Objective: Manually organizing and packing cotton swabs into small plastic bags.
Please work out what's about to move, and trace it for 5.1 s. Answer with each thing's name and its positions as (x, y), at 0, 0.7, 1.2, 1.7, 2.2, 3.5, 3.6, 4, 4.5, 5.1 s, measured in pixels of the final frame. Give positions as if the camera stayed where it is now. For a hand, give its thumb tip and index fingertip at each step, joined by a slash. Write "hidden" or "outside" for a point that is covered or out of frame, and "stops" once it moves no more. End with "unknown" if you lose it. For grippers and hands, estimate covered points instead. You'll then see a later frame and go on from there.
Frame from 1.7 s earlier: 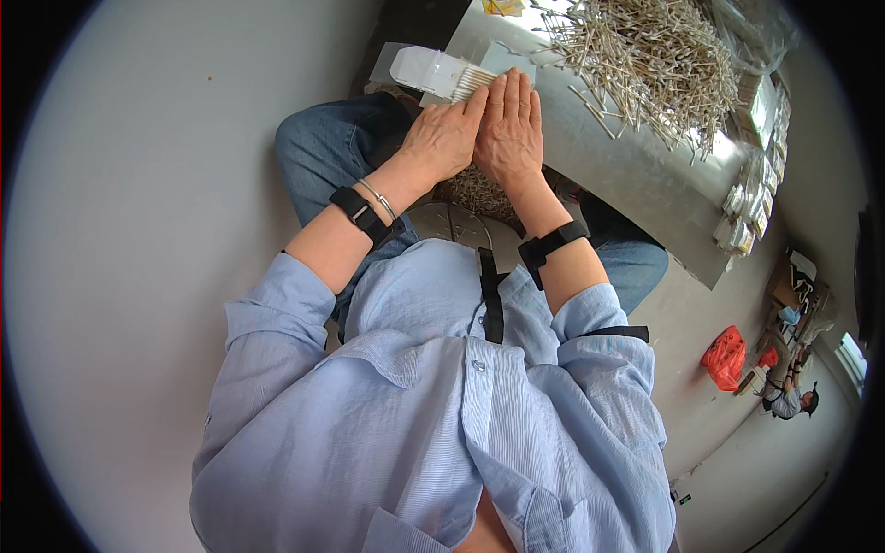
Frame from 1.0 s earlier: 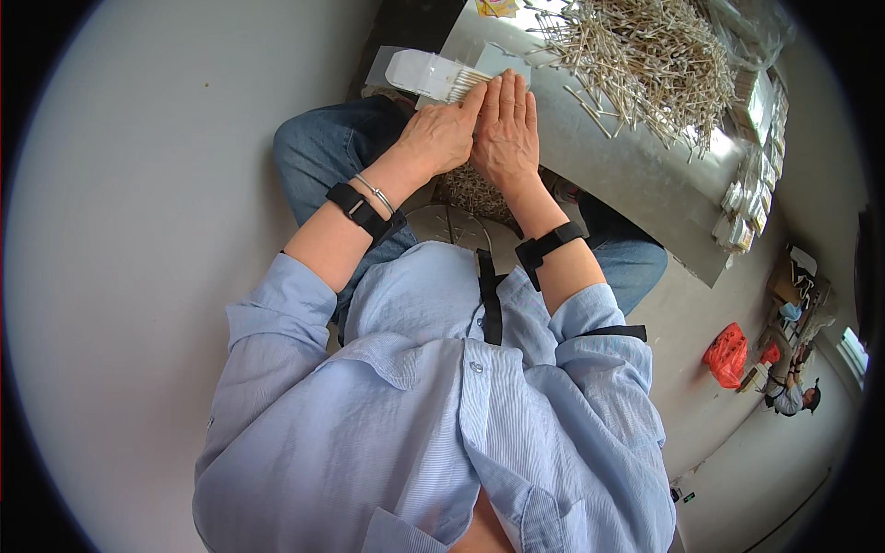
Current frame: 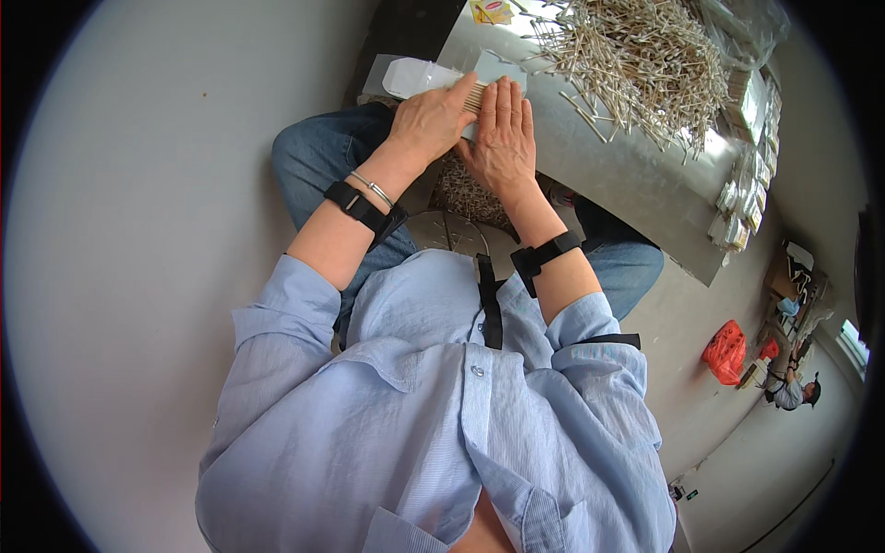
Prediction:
left hand: (470, 113)/(470, 76) (472, 98)/(487, 74) (472, 113)/(485, 82) (467, 103)/(477, 79) (465, 100)/(476, 80) (461, 80)/(465, 53) (447, 74)/(454, 49) (461, 87)/(470, 64) (449, 75)/(466, 60) (437, 69)/(459, 55)

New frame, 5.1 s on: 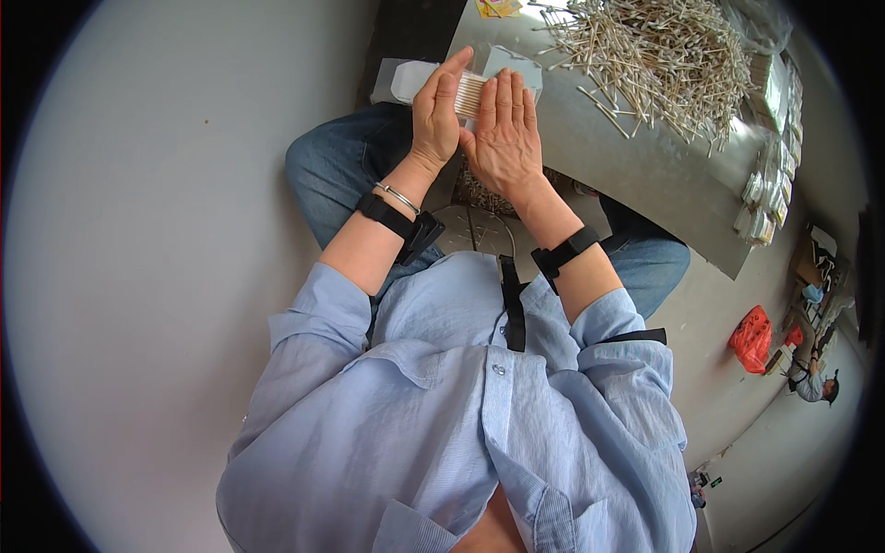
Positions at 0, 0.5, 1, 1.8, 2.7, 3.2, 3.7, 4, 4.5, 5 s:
row of cotton swabs: (473, 95) (475, 95) (463, 91) (460, 88) (457, 91) (451, 89) (447, 87) (444, 86) (425, 85) (419, 83)
small clear plastic bag: (408, 80) (408, 80) (420, 86) (423, 83) (432, 86) (411, 84) (405, 81) (403, 84) (398, 84) (396, 83)
left hand: (447, 72)/(469, 53) (421, 112)/(426, 50) (422, 104)/(448, 60) (443, 99)/(425, 76) (433, 77)/(424, 77) (387, 48)/(402, 56) (438, 75)/(434, 66) (419, 61)/(422, 57) (399, 55)/(432, 68) (399, 55)/(427, 73)

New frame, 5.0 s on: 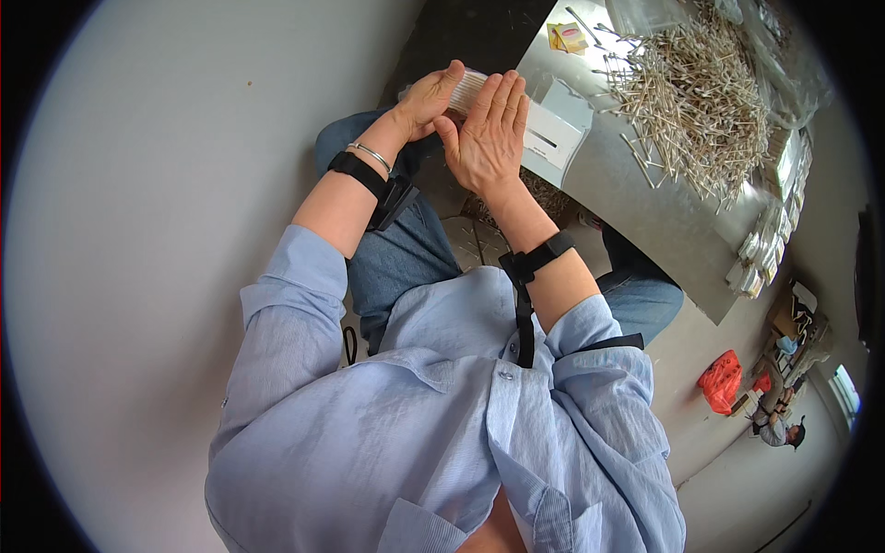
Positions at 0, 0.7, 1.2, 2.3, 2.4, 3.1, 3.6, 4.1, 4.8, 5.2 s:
small clear plastic bag: (465, 90) (475, 96) (476, 94) (478, 99) (478, 98) (480, 98) stops
yellow paper label: (568, 37) (568, 37) (568, 37) (570, 38) (572, 39) (579, 48) (521, 116) (516, 113) (505, 105) (494, 98)
left hand: (457, 59)/(476, 84) (474, 69)/(481, 86) (475, 71)/(478, 85) (471, 71)/(473, 88) (473, 70)/(475, 87) stops
right hand: (436, 120)/(498, 76) (538, 96)/(552, 70) (504, 90)/(533, 60) (575, 47)/(562, 23) (575, 48)/(563, 23) (580, 48)/(588, 38) (532, 107)/(543, 120) (528, 106)/(532, 120) (519, 107)/(517, 117) (506, 104)/(508, 111)

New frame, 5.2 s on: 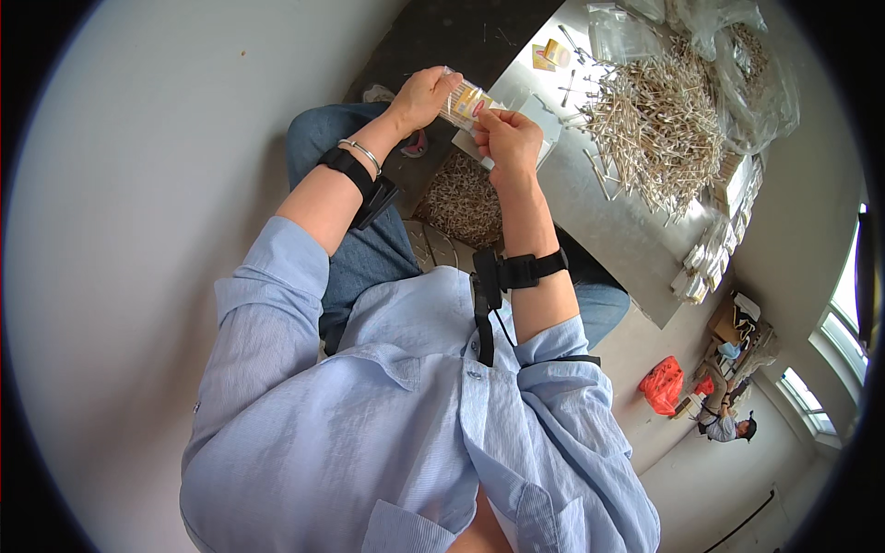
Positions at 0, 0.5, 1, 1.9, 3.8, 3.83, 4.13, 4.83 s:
small clear plastic bag: (460, 101) (457, 98) (446, 96) (443, 90) stops
yellow paper label: (470, 104) (462, 100) (450, 96) stops
left hand: (460, 76)/(455, 91) (459, 74)/(458, 88) (442, 67)/(430, 61) (520, 152)/(541, 130) (526, 146)/(546, 116) (526, 146)/(546, 117) (523, 140)/(545, 116) (520, 119)/(537, 100)
right hand: (480, 110)/(480, 118) (471, 103)/(474, 117) (555, 151)/(581, 141) (531, 155)/(534, 149) (563, 183)/(573, 170) (562, 181)/(572, 169) (544, 179)/(549, 174) (512, 169)/(548, 153)

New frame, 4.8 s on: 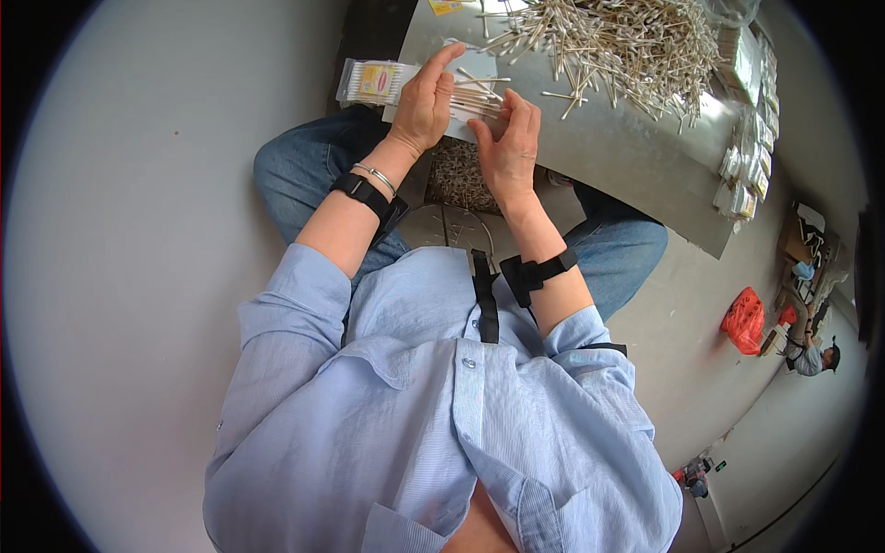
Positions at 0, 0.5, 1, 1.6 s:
left hand: (449, 74)/(460, 48) (428, 63)/(441, 37) (435, 65)/(452, 37) (427, 63)/(448, 38)
right hand: (474, 126)/(502, 95) (482, 119)/(501, 91) (486, 92)/(472, 77) (496, 111)/(506, 77)

